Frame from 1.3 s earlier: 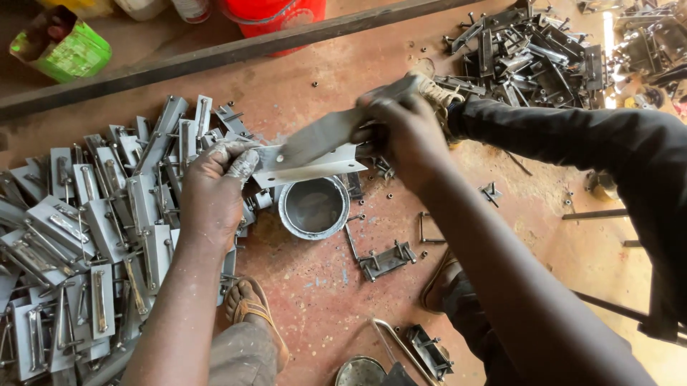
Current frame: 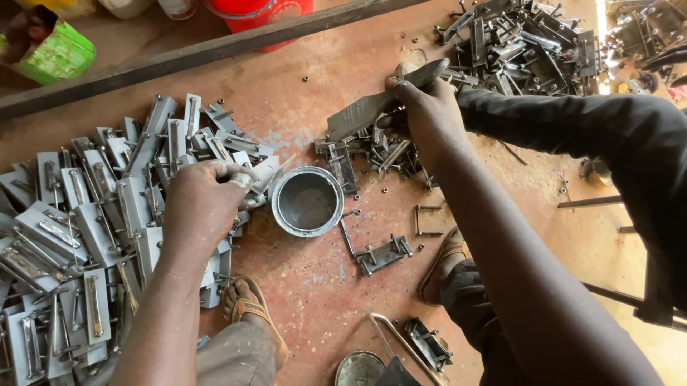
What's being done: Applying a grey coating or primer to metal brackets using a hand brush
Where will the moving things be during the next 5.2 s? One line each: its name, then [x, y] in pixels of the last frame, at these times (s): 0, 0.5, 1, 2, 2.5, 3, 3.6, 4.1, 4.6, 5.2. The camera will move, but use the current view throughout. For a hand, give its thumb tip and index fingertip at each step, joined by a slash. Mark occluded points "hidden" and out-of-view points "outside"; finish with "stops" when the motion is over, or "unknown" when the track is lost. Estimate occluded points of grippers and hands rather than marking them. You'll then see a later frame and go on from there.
grey angle bracket with two holes: [258, 177] [239, 181] [281, 178] [267, 161] [249, 148] [261, 147] [279, 155] [294, 161] [290, 158] [281, 158]
grey-coated paintbrush: [384, 102] [380, 102] [311, 127] [309, 139] [342, 130] [390, 156] [369, 239] [410, 245] [415, 178] [374, 183]
square metal U-bolt: [423, 221] [423, 221] [423, 221] [423, 221] [423, 221] [423, 221] [423, 221] [418, 218] [394, 132] [311, 147]
left hand: [241, 177]/[258, 178] [201, 180]/[228, 158] [239, 167]/[246, 161] [235, 161]/[232, 153] [197, 153]/[194, 146] [214, 153]/[212, 144] [243, 150]/[247, 141] [257, 155]/[264, 145] [247, 144]/[255, 135] [227, 142]/[234, 135]
right hand: [390, 81]/[391, 93] [388, 82]/[390, 90] [321, 111]/[321, 119] [316, 127]/[310, 125] [344, 118]/[344, 120] [371, 130]/[374, 142] [369, 234]/[373, 237] [406, 236]/[409, 235] [392, 158]/[392, 153] [339, 139]/[343, 155]

